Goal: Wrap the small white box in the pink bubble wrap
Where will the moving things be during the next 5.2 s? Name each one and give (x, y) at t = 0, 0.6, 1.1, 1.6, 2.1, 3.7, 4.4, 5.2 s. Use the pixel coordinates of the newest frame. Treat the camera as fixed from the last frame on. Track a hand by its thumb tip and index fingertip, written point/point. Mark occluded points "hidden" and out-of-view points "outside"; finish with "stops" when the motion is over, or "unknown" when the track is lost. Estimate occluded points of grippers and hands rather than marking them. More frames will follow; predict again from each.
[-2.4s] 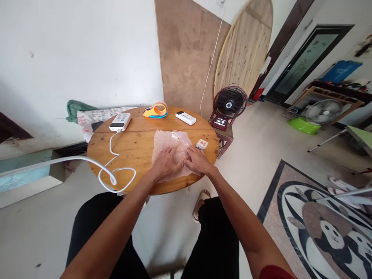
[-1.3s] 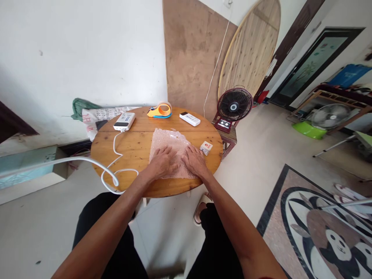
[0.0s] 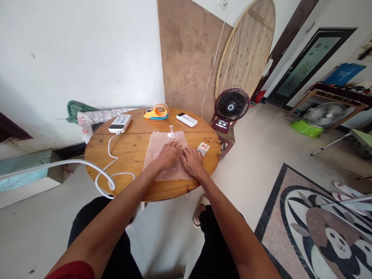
small white box: (203, 149) (203, 149) (203, 149) (203, 149) (203, 149) (151, 147) (178, 148) (170, 155)
left hand: (179, 154)/(182, 149) (182, 163)/(183, 150) (183, 164)/(184, 152) (183, 164)/(183, 151) (184, 170)/(183, 156) unknown
right hand: (183, 156)/(182, 149) (185, 156)/(183, 150) (182, 149)/(182, 145) (184, 143)/(183, 143) (182, 146)/(184, 142) (152, 150)/(154, 146) (177, 151)/(176, 144) (170, 162)/(167, 152)

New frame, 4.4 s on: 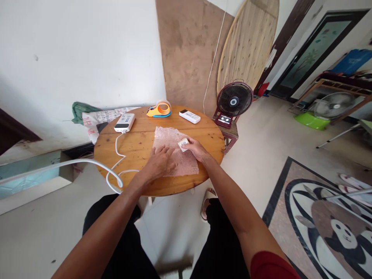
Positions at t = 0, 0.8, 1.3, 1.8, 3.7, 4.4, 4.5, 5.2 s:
pink bubble wrap sheet: (175, 152) (171, 151) (170, 152) (170, 151) (172, 150) (175, 144) (175, 144) (173, 151)
small white box: (184, 144) (175, 151) (174, 151) (174, 150) hidden hidden hidden hidden
left hand: (176, 163)/(176, 149) (173, 168)/(167, 148) (174, 169)/(168, 147) (174, 169)/(168, 147) (166, 169)/(167, 170) (168, 147)/(169, 146) (169, 148)/(170, 144) (174, 157)/(171, 158)
right hand: (182, 147)/(181, 141) (176, 158)/(173, 149) stops

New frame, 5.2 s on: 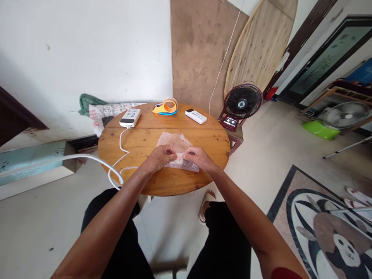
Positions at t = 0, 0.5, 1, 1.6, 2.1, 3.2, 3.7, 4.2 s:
left hand: (178, 157)/(175, 158) (177, 157)/(174, 157) (177, 156)/(175, 154) (161, 153)/(155, 147) (161, 155)/(155, 158) (170, 150)/(167, 155) (174, 152)/(172, 157) (171, 162)/(177, 159)
right hand: (183, 157)/(186, 158) (184, 156)/(185, 157) (185, 157)/(178, 157) (176, 162)/(178, 160) (176, 162)/(178, 160) (176, 162)/(173, 159) (177, 162)/(174, 146) (179, 162)/(175, 146)

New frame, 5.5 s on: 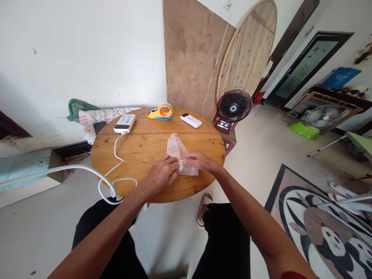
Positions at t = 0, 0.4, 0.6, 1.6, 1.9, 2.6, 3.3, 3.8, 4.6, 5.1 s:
pink bubble wrap sheet: (180, 156) (180, 155) (180, 155) (175, 154) stops
left hand: (175, 169)/(178, 172) (175, 169)/(180, 168) (176, 170)/(183, 168) (172, 170)/(178, 170) (171, 170)/(178, 170) (179, 159)/(174, 157) (173, 160)/(175, 157) (173, 160)/(175, 160) (172, 162)/(179, 159) (172, 161)/(179, 159)

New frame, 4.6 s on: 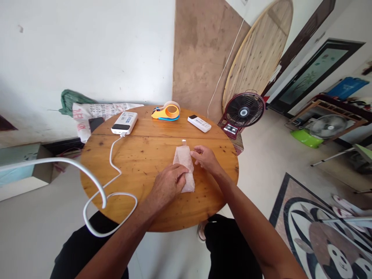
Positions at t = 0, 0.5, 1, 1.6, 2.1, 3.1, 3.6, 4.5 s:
pink bubble wrap sheet: (184, 167) (184, 166) (184, 165) (186, 169) (187, 179) (187, 182) (187, 181) (185, 185)
left hand: (181, 176)/(190, 173) (181, 175)/(189, 173) (181, 175)/(189, 173) (181, 175)/(178, 171) (179, 177)/(184, 171) (179, 195)/(184, 189) (184, 193)/(192, 185) (182, 191)/(184, 192)
right hand: (190, 152)/(191, 150) (183, 152)/(187, 154) (185, 150)/(191, 152) (189, 164)/(197, 167) (192, 181)/(193, 181) (190, 181)/(196, 185) (192, 180)/(199, 184) (192, 191)/(188, 190)

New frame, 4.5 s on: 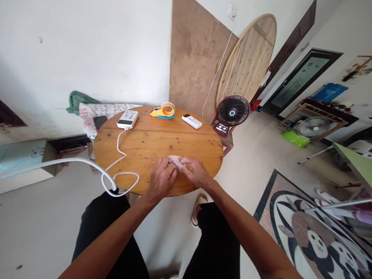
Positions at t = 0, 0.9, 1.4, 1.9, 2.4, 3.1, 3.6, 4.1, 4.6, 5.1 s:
pink bubble wrap sheet: (177, 163) (176, 164) (177, 169) (180, 168) (183, 169) (176, 160) (175, 164) (175, 165) (172, 164) (169, 162)
small white box: hidden hidden hidden hidden (183, 169) (176, 161) (175, 165) (175, 165) (172, 164) (169, 163)
left hand: (174, 167)/(176, 169) (172, 167)/(175, 162) (175, 169)/(177, 164) (179, 168)/(176, 164) (184, 166)/(186, 168) (178, 161)/(180, 155) (177, 163)/(179, 159) (177, 165)/(179, 160) (175, 159)/(177, 156) (173, 160)/(174, 155)
right hand: (182, 167)/(179, 166) (182, 171)/(178, 172) (183, 176)/(176, 173) (186, 172)/(181, 165) (186, 169)/(186, 167) (178, 157)/(176, 158) (180, 158)/(179, 157) (180, 157)/(177, 160) (179, 163)/(174, 161) (175, 170)/(172, 165)

